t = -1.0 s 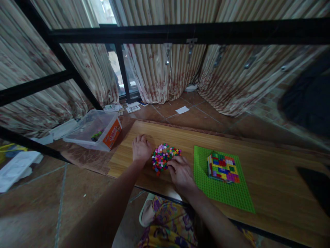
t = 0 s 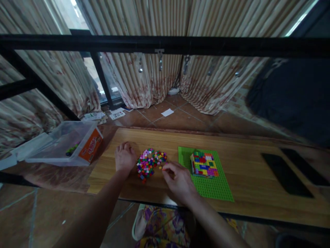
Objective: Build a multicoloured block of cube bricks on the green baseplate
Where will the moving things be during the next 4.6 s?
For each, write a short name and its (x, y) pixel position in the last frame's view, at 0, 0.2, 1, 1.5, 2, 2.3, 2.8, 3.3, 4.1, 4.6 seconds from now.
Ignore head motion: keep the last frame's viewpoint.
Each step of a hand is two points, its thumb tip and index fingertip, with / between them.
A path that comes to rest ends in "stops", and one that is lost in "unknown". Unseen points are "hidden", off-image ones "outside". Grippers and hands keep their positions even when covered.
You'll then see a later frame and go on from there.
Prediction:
small green cube brick: (163, 169) (184, 165) (205, 155) (206, 157) (206, 157) hidden hidden hidden hidden hidden
small dark cube brick: hidden hidden hidden hidden hidden hidden (166, 158) (167, 159) (206, 155) (211, 156)
right hand: (165, 170)/(162, 172) (187, 170)/(182, 166) (207, 155)/(205, 154) (206, 156)/(206, 155) (207, 156)/(207, 155) (201, 161)/(198, 159) (169, 158)/(163, 159) (169, 159)/(165, 161) (210, 156)/(206, 154) (211, 154)/(209, 152)

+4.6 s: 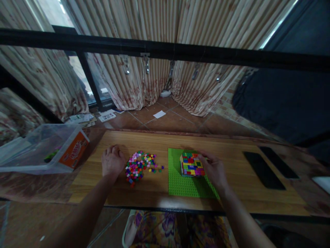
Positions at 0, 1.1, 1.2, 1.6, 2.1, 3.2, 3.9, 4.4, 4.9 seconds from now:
small coloured cube brick: hidden hidden hidden hidden (151, 158) (199, 155) (202, 154) (197, 155) (199, 155)
right hand: (198, 155)/(197, 153) (204, 152)/(201, 152) (207, 152)/(203, 153) (158, 165)/(155, 165) (152, 159)/(150, 159) (202, 156)/(198, 151) (202, 156)/(202, 150) (196, 154)/(195, 153) (199, 152)/(197, 154)

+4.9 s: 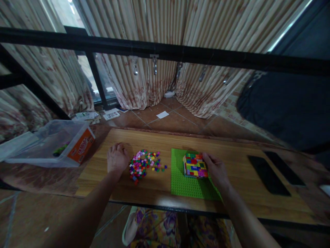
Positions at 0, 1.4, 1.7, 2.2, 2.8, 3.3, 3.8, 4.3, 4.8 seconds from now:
small orange cube brick: hidden (151, 169) (152, 170) (155, 170) (150, 168) (192, 163) (204, 157) stops
right hand: (203, 154)/(200, 155) (152, 170)/(149, 171) (152, 171)/(149, 169) (150, 170)/(153, 167) (150, 169)/(150, 171) (194, 166)/(190, 162) (203, 158)/(202, 157) stops

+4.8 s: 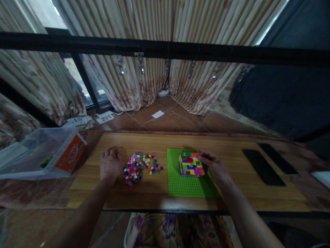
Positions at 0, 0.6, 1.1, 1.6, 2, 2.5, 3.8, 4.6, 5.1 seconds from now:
small orange cube brick: (131, 188) (131, 188) (131, 188) (131, 188) (131, 188) (144, 183) hidden (159, 179) hidden
right hand: (198, 157)/(199, 153) (197, 157)/(198, 153) (210, 158)/(210, 154) (143, 188)/(138, 189) (131, 188)/(132, 188) (144, 184)/(142, 187) (144, 166)/(142, 166) (161, 180)/(159, 180) (146, 178)/(143, 179)

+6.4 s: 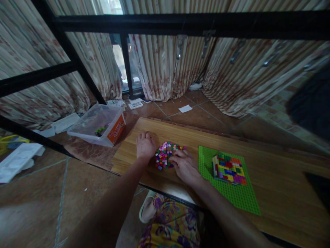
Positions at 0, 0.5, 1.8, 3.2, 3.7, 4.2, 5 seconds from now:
small red-orange cube brick: (170, 161) (173, 156) (186, 157) (191, 171) stops
right hand: (172, 161)/(168, 163) (174, 158)/(170, 160) (190, 158)/(186, 157) (193, 157)/(190, 160) (185, 151)/(182, 152) (168, 156)/(162, 158) (170, 151)/(168, 153)

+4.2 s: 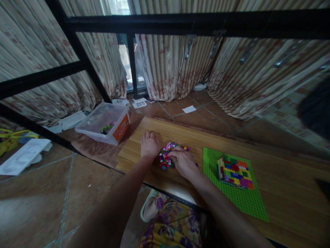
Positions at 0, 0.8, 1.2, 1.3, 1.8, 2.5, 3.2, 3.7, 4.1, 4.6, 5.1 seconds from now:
small reddish cube brick: hidden hidden hidden hidden (175, 147) (178, 148) (195, 170) stops
right hand: (172, 156)/(166, 158) (175, 151)/(173, 153) (172, 146)/(171, 147) (169, 148)/(168, 150) (176, 148)/(173, 150) (179, 149)/(177, 151) (197, 171)/(195, 170) (191, 165)/(186, 163) (168, 157)/(165, 159) (165, 162)/(165, 161) (166, 161)/(165, 161)

